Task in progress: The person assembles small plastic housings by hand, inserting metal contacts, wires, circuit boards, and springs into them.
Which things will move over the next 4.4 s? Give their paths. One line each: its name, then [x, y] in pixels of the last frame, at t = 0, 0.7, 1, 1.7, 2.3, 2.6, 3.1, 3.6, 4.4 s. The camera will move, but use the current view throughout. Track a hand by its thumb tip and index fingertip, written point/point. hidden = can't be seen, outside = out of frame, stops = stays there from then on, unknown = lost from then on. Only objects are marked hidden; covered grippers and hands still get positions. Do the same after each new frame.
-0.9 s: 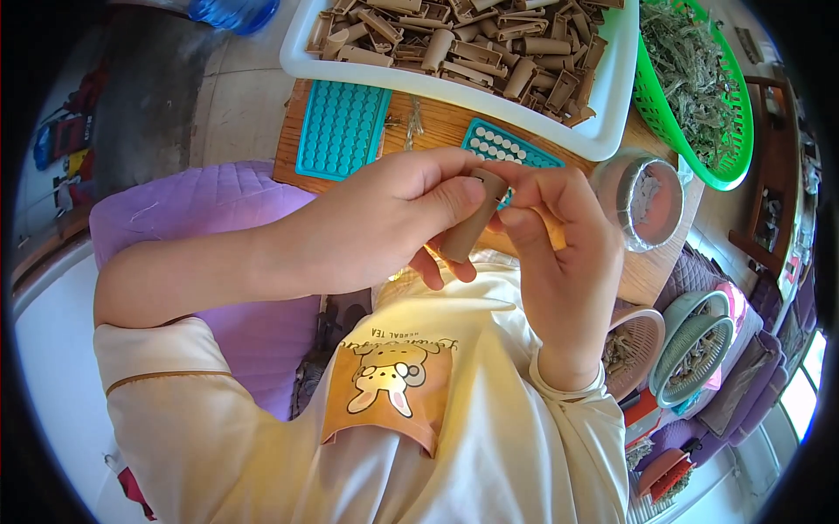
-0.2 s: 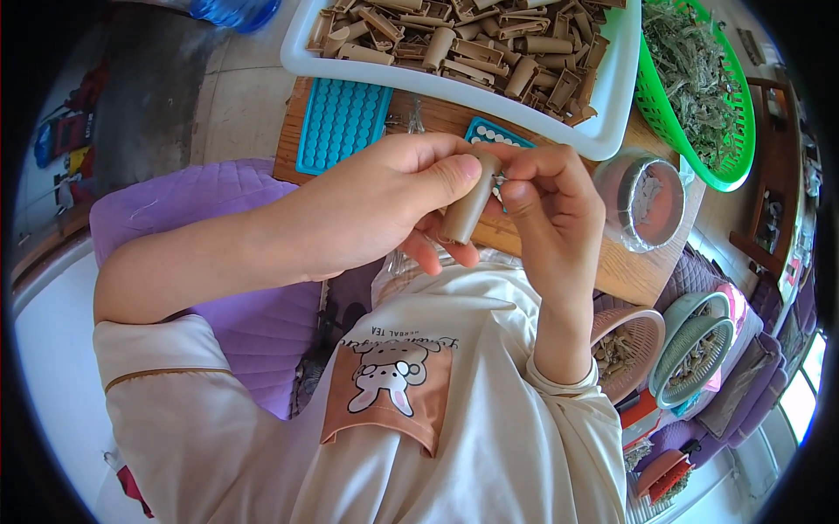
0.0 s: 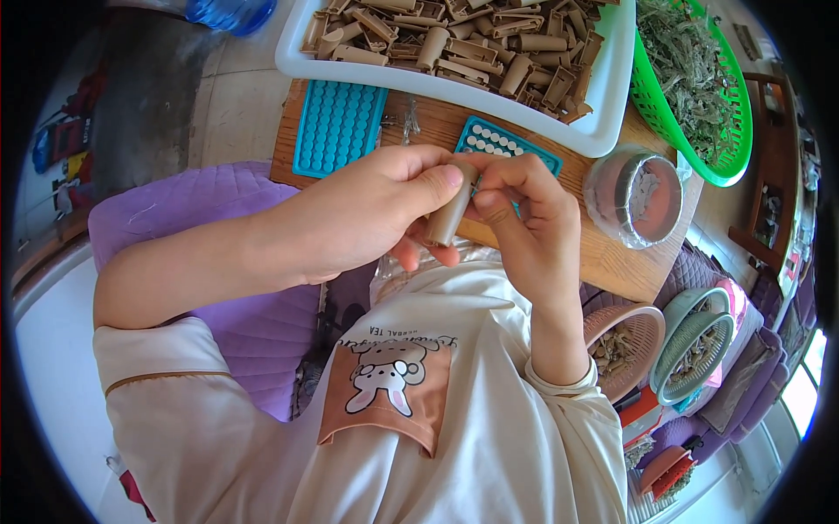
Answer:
tan plastic housing: hidden hidden hidden [493, 62] [400, 58] [404, 65] [421, 75] [487, 167] [497, 183]
small circuit board with spring and wires: hidden hidden hidden hidden hidden hidden [523, 215] [578, 230] [518, 199]
left hand: [467, 165]/[477, 180] [456, 148]/[472, 174] [432, 113]/[458, 141] [446, 83]/[467, 108] [393, 21]/[432, 38] [401, 30]/[440, 49] [426, 38]/[456, 45] [513, 191]/[521, 147] [499, 241]/[516, 141]
right hand: [478, 192]/[481, 183] [641, 344]/[642, 338] [635, 193]/[632, 171] [480, 121]/[494, 97] [476, 173]/[478, 156] [477, 169]/[478, 158] [523, 221]/[528, 195] [599, 285]/[555, 196] [501, 217]/[541, 209]

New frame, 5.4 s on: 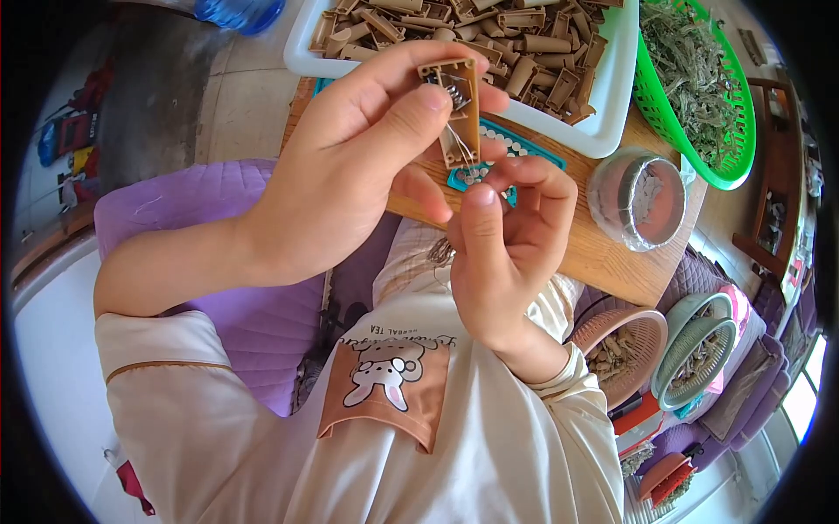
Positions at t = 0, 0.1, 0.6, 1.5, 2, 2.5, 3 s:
tan plastic housing: [455, 111] [454, 105] [459, 102] [454, 119] [475, 145] [479, 146] hidden
small circuit board with spring and wires: [451, 96] [450, 89] [456, 85] [451, 112] [473, 129] [474, 142] hidden
left hand: [448, 83]/[477, 60] [441, 75]/[471, 47] [432, 69]/[463, 42] [448, 111]/[472, 91] [476, 138]/[496, 95] [485, 159]/[499, 116] unknown
right hand: [475, 195]/[512, 168] [487, 183]/[522, 160] [483, 180]/[524, 147] [459, 153]/[474, 114] [485, 148]/[485, 110] [484, 162]/[481, 115] [765, 318]/[776, 247]

